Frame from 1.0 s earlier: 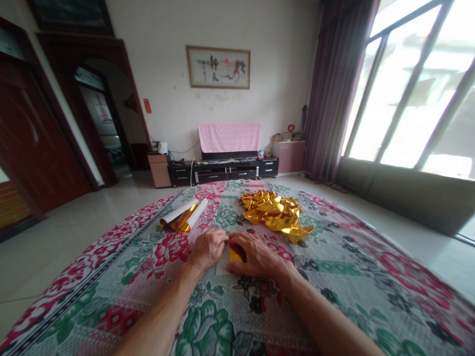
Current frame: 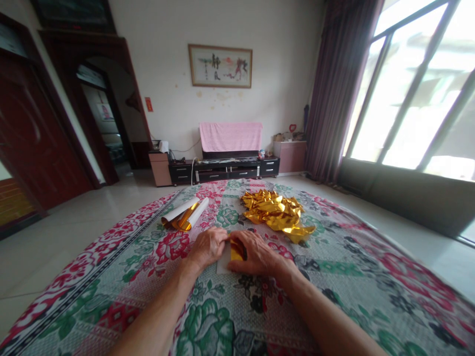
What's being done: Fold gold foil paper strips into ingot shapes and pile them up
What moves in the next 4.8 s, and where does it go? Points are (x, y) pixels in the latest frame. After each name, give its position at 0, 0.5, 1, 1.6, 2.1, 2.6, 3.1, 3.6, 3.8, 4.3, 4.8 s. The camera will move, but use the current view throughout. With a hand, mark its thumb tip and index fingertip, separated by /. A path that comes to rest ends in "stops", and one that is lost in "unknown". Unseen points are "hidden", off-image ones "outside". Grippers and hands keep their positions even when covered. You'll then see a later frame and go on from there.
left hand: (223, 241)/(230, 244) (224, 242)/(231, 244) (224, 245)/(230, 248) (223, 238)/(232, 239) (225, 234)/(229, 238) (222, 237)/(229, 235) (224, 234)/(225, 225) (220, 237)/(227, 227) (216, 241)/(227, 232) (209, 260)/(227, 248) (215, 258)/(227, 249)

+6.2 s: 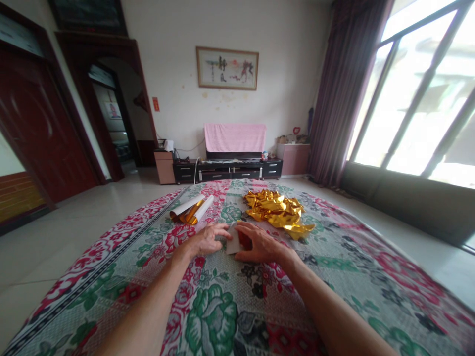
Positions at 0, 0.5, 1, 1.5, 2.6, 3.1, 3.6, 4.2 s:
left hand: (216, 245)/(231, 240) (217, 244)/(232, 243) (220, 245)/(234, 234) (226, 244)/(234, 246) (220, 234)/(230, 229) (224, 241)/(233, 240) (224, 243)/(234, 242) (232, 249)/(234, 249)
right hand: (237, 259)/(233, 236) (238, 256)/(236, 243) (240, 251)/(238, 245) (243, 239)/(239, 240) (240, 222)/(235, 223) (241, 227)/(235, 222) (243, 246)/(240, 247) (242, 250)/(241, 247)

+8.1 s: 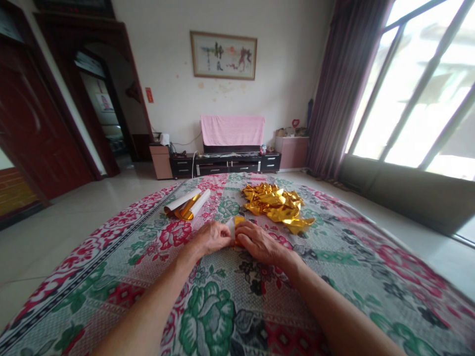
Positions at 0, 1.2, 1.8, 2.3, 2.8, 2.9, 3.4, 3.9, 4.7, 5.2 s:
left hand: (233, 241)/(229, 243) (234, 242)/(230, 242) (232, 242)/(229, 241) (231, 241)/(222, 238) (225, 238)/(217, 236) (224, 235)/(217, 236) (233, 237)/(224, 238) (224, 236)/(222, 237) (230, 243)/(232, 238) (226, 238)/(227, 227)
right hand: (240, 237)/(239, 246) (239, 244)/(237, 239) (236, 244)/(238, 239) (235, 244)/(234, 236) (235, 245)/(234, 238) (236, 245)/(234, 237) (236, 245)/(235, 237) (235, 245)/(236, 238) (245, 232)/(241, 222) (244, 232)/(243, 222)

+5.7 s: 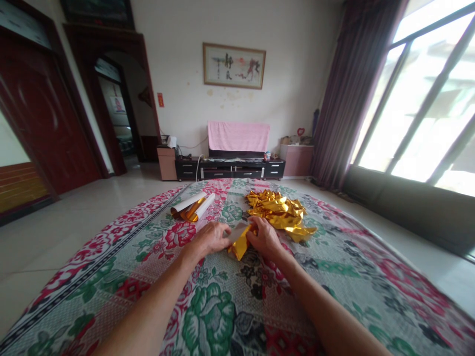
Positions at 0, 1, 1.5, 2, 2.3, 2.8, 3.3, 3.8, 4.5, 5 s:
right hand: (252, 233)/(249, 220) (258, 230)/(254, 217) (244, 245)/(240, 250) (242, 251)/(234, 253) (244, 257)/(239, 258) (241, 253)/(235, 255) (239, 246)/(239, 255) (240, 243)/(240, 250) stops

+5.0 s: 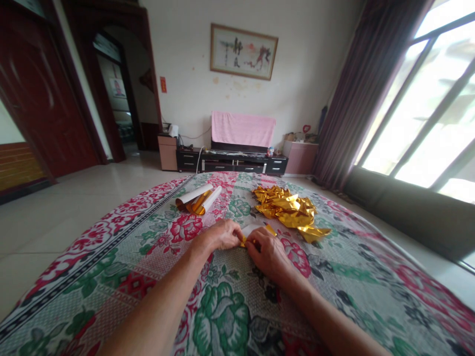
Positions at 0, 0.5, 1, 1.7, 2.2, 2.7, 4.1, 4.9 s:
left hand: (239, 243)/(242, 242) (238, 241)/(242, 241) (242, 244)/(242, 242) (242, 245)/(242, 243) (241, 245)/(242, 243) (243, 245)/(242, 242) (248, 244)/(241, 242) (241, 233)/(242, 234)

